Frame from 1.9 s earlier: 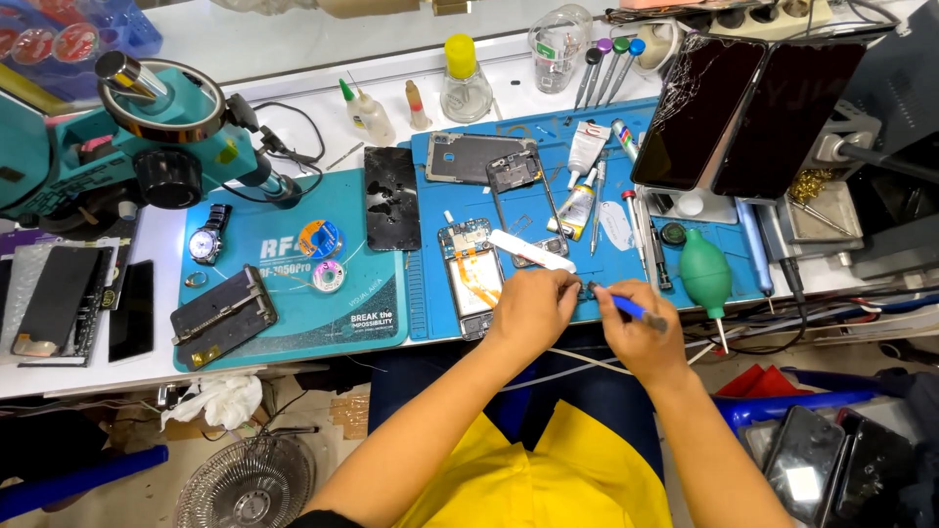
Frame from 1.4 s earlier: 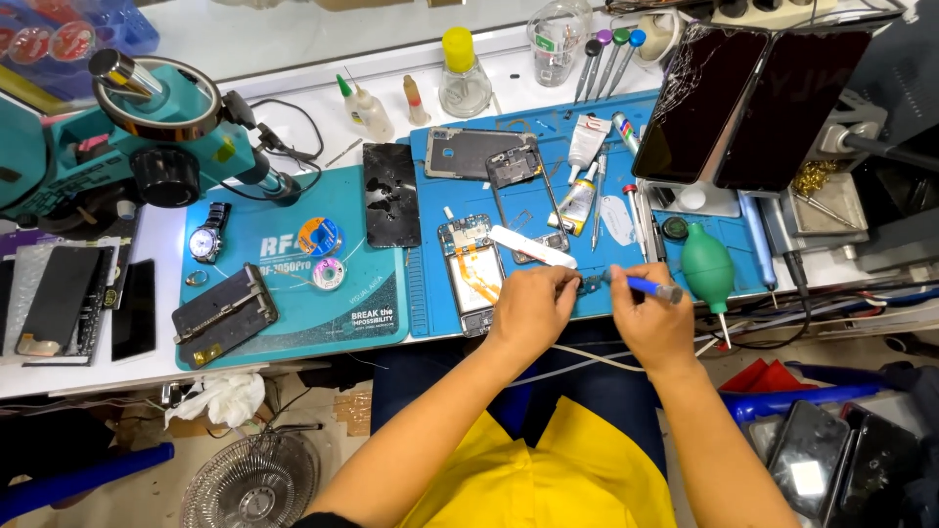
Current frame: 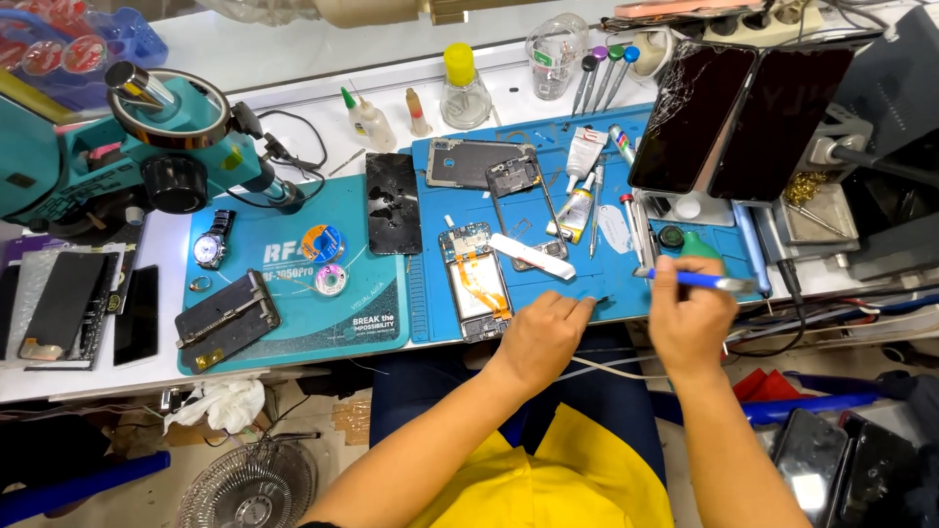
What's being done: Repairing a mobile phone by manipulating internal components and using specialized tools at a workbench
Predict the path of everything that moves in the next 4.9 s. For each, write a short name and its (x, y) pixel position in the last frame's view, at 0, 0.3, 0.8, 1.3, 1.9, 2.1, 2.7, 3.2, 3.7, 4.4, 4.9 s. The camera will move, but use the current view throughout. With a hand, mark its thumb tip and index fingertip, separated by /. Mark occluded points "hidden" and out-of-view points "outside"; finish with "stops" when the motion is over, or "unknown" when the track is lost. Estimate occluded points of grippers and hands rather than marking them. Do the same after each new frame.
blue-handled brush: (695, 280) (673, 283) (639, 301) (651, 305) (693, 276) (654, 272) (654, 272) hidden hidden hidden hidden
green rubber air blower: (701, 258) (701, 258) (701, 258) (701, 258) (701, 258) (701, 258) (732, 246) (687, 272) (676, 280) (687, 304) (682, 305)
small blue circuit board: (599, 299) (601, 298) (599, 301) (601, 300) (507, 175) (511, 187) (547, 225) (589, 294) (591, 300) (604, 319) (603, 319)
left hand: (581, 309)/(587, 305) (583, 308)/(587, 305) (584, 307)/(587, 304) (581, 309)/(587, 304) (496, 193)/(498, 189) (499, 206)/(505, 194) (537, 233)/(539, 198) (601, 300)/(596, 287) (604, 304)/(603, 292) (619, 323)/(616, 315) (623, 324)/(619, 317)
right hand: (667, 260)/(674, 269) (642, 281)/(654, 283) (602, 293)/(618, 300) (612, 288)/(627, 294) (732, 268)/(746, 251) (717, 248)/(735, 237) (749, 248)/(773, 205) (775, 220)/(681, 256) (748, 231)/(665, 270) (734, 247)/(687, 295) (719, 251)/(678, 294)

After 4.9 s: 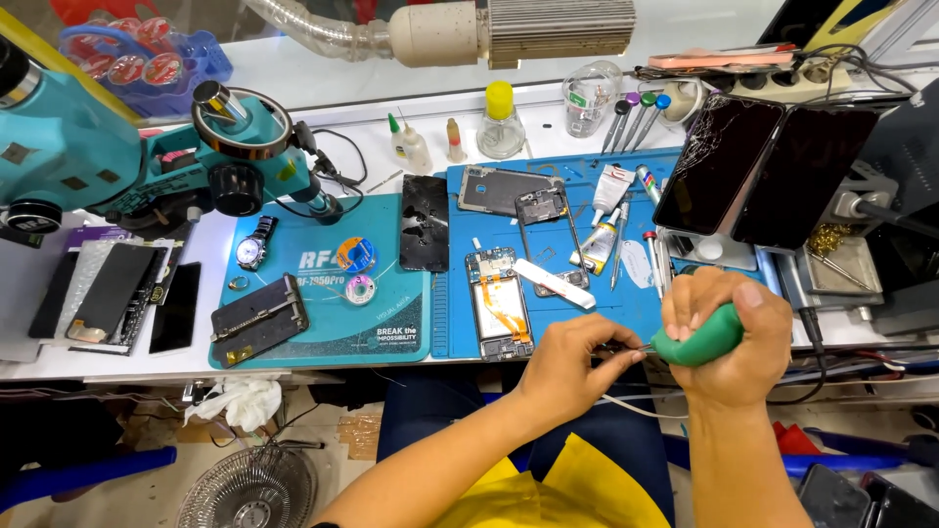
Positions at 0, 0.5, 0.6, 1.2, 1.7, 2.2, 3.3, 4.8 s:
green rubber air blower: (701, 339) (702, 331) (700, 328) (716, 334) (716, 348) (711, 350) (730, 291) (650, 281)
small blue circuit board: (622, 349) (620, 345) (620, 345) (608, 337) (606, 338) (606, 340) (569, 294) hidden
left hand: (641, 355)/(638, 348) (636, 351)/(639, 342) (634, 352)/(640, 344) (637, 352)/(640, 311) (636, 350)/(637, 313) (635, 351)/(637, 317) (592, 305)/(584, 272) (621, 338)/(624, 332)
right hand: (739, 290)/(697, 329) (745, 285)/(692, 320) (746, 284)/(684, 311) (783, 301)/(704, 314) (787, 306)/(710, 335) (765, 307)/(716, 344) (723, 275)/(726, 260) (805, 277)/(737, 241)

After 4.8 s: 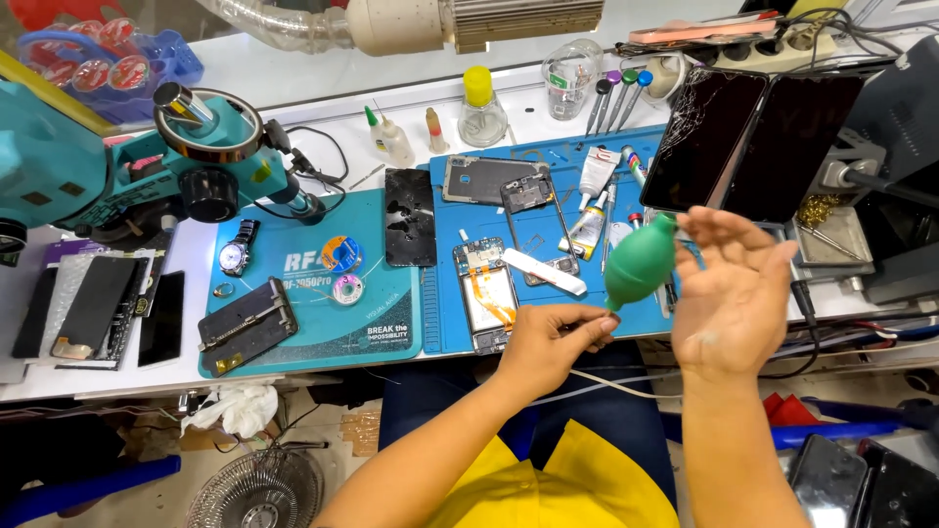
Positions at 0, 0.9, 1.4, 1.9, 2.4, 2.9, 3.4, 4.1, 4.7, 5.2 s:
green rubber air blower: (640, 263) (528, 253) (541, 257) (584, 274) (597, 274) (689, 279) (662, 304) (656, 307) (668, 320) (671, 320)
small blue circuit board: hidden hidden hidden hidden hidden hidden (571, 318) (573, 325) (586, 333) (587, 335)
left hand: (612, 323)/(615, 317) (597, 304)/(607, 310) (599, 321)/(610, 327) (615, 342)/(616, 345) (612, 341)/(612, 333) (594, 344)/(591, 287) (595, 329)/(597, 296) (599, 327)/(603, 302) (606, 331)/(617, 317) (606, 335)/(619, 322)
right hand: (794, 252)/(724, 218) (609, 316)/(625, 306) (726, 306)/(710, 309) (736, 341)/(709, 310) (722, 301)/(720, 285) (745, 281)/(699, 244) (735, 266)/(659, 290) (731, 271)/(657, 294) (733, 269)/(674, 309) (739, 275)/(673, 305)

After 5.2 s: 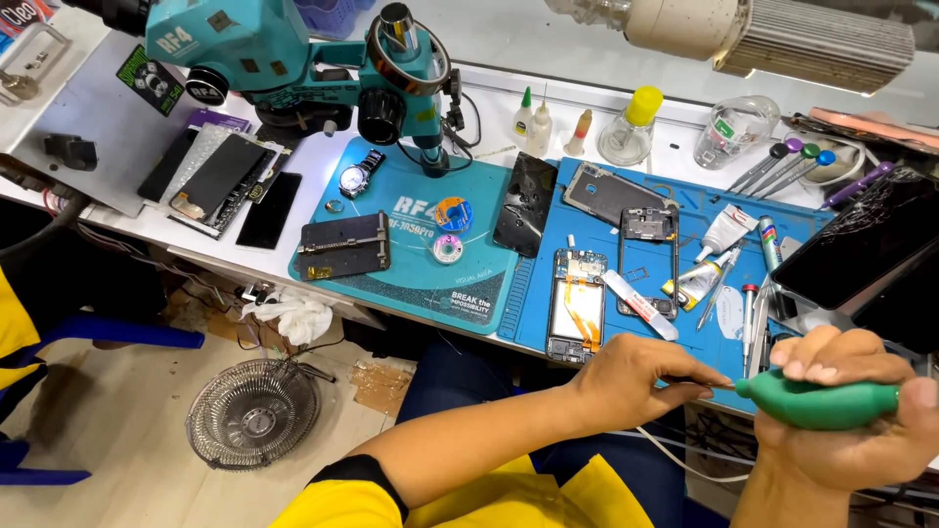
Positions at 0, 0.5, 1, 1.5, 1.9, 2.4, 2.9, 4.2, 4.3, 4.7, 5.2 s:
green rubber air blower: (816, 402) outside (855, 380) (873, 396) stops
small blue circuit board: (687, 381) (667, 351) (672, 333) (688, 356) (703, 361) (697, 373) (678, 329) (695, 318) (686, 324) (685, 314) (683, 328)
opened phone with orange flex cables: (578, 305) (578, 305) (578, 305) (578, 305) (578, 305) (586, 303) (573, 277) (610, 251) (617, 254) (609, 253) (624, 264)
flat white tube with red print: (640, 305) (640, 305) (640, 305) (640, 305) (640, 305) (640, 305) (641, 308) (749, 321) stops
left hand: (707, 389)/(730, 382) (693, 362)/(699, 352) (679, 331)/(681, 313) (650, 310)/(644, 309) (620, 320)/(566, 263) (598, 332)/(559, 253) (581, 313)/(545, 222) (641, 297)/(593, 227) (651, 304)/(599, 235) (641, 290)/(599, 239) (654, 304)/(617, 251)
right hand: (921, 386)/(823, 388) outside (830, 391)/(877, 366) (697, 364)/(705, 379) (691, 358)/(696, 353) (684, 369)/(689, 359) (670, 342)/(670, 331) (701, 329)/(701, 343) (689, 329)/(686, 340) (677, 333)/(680, 326) (711, 335)/(685, 340)

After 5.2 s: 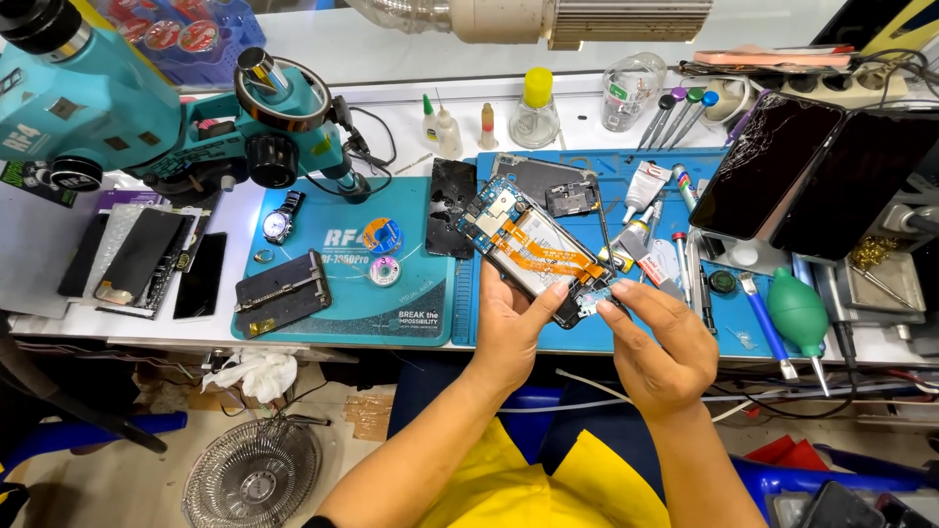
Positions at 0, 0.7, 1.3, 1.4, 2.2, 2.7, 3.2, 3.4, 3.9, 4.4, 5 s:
small blue circuit board: (594, 296) (585, 300) (595, 296) (599, 296) (601, 309) (596, 320) (591, 345) (596, 345) (594, 327) (638, 277) (621, 273)
opened phone with orange flex cables: (531, 248) (536, 246) (537, 249) (540, 251) (550, 250) (555, 257) (564, 278) (569, 280) (563, 267) (621, 343) (612, 336)
left hand: (567, 279)/(524, 237) (582, 290)/(535, 235) (591, 301)/(539, 240) (594, 304)/(539, 241) (591, 309)/(547, 250) (594, 319)/(556, 261) (580, 309)/(562, 267) (578, 307)/(563, 267) (574, 309)/(559, 265) (571, 321)/(601, 319) (586, 317)/(607, 314)
right hand: (621, 296)/(597, 308) (625, 302)/(586, 303) (609, 300)/(616, 284) (617, 301)/(624, 284) (619, 297)/(611, 280) (606, 305)/(604, 295) (627, 307)/(619, 290) (636, 310)/(622, 289) (614, 305)/(608, 294) (611, 284)/(617, 256) (632, 290)/(630, 253)

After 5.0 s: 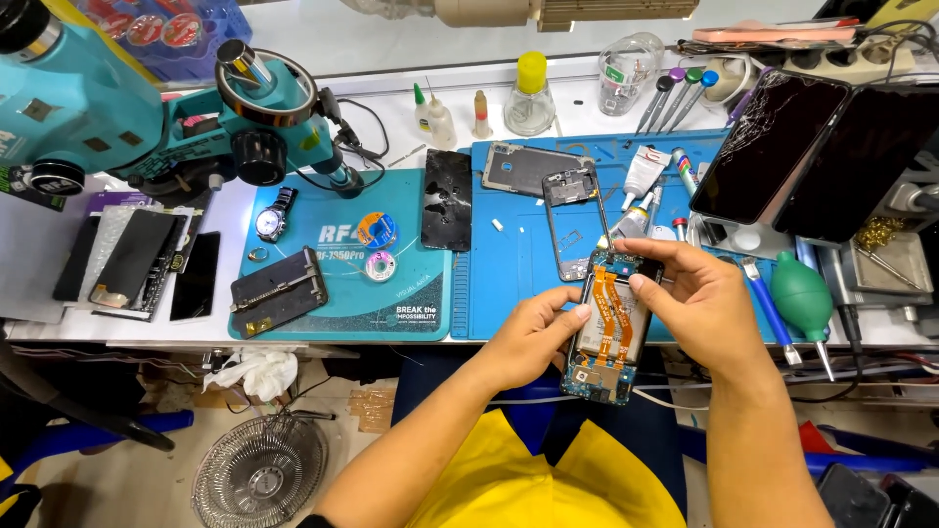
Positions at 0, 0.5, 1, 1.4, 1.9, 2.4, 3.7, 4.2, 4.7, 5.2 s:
small blue circuit board: (619, 263) (599, 263) (597, 267) (590, 271) (596, 274) (592, 274) (585, 275) (587, 278) (597, 284) (604, 287)
opened phone with orange flex cables: (610, 327) (595, 326) (590, 327) (587, 331) (586, 327) (582, 331) (574, 334) (570, 334) (573, 339) (578, 336)
left hand: (584, 308)/(606, 304) (578, 290)/(592, 294) (577, 291)/(583, 302) (570, 287)/(578, 303) (576, 284)/(581, 299) (571, 281)/(576, 305) (568, 278)/(569, 306) (574, 283)/(564, 310) (572, 289)/(559, 317) (578, 291)/(562, 318)
right hand: (630, 280)/(628, 242) (604, 273)/(600, 262) (609, 274)/(596, 275) (606, 276)/(602, 271) (608, 280)/(606, 283) (600, 283)/(600, 286) (590, 284)/(591, 286) (593, 286)/(594, 291) (598, 293)/(605, 276) (603, 292)/(622, 263)

